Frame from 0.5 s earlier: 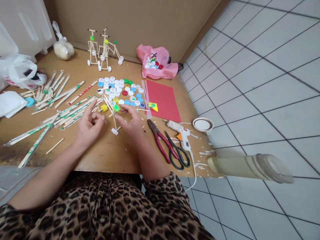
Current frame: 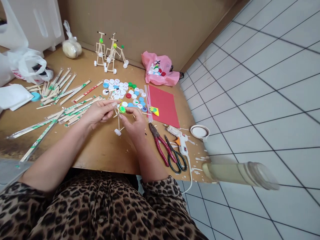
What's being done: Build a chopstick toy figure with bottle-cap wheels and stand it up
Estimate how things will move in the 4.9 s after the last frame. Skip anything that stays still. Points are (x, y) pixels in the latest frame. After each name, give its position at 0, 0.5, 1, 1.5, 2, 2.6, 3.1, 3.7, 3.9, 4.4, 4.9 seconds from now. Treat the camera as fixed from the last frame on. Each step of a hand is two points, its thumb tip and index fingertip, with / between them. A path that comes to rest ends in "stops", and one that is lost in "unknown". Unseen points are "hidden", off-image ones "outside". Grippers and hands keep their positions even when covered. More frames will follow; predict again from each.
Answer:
left hand: (120, 103)/(123, 104) (127, 105)/(126, 110) (121, 103)/(125, 107) (126, 105)/(121, 112) (117, 107)/(120, 108) (122, 117)/(125, 110) (125, 127)/(122, 111) unknown

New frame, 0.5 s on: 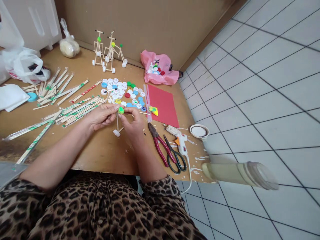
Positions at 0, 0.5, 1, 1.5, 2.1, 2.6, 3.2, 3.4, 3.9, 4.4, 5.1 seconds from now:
chopstick tricycle with green seat and bottle-cap wheels: (118, 113) (118, 113) (118, 113) (119, 112) (119, 112) (120, 113) (121, 113) (119, 113) (119, 113) (117, 111) (143, 58)
left hand: (125, 105)/(125, 110) (119, 103)/(124, 107) (124, 105)/(120, 112) (115, 107)/(118, 108) (120, 118)/(123, 110) (123, 128)/(121, 111) unknown
right hand: (117, 112)/(119, 111) (117, 112)/(120, 111) (117, 112)/(120, 112) (117, 114)/(119, 108) (118, 114)/(117, 109) (118, 115)/(118, 106) (117, 115)/(119, 107) (113, 117)/(118, 112) (114, 112)/(116, 114) (116, 109)/(120, 115) (145, 62)/(144, 69)

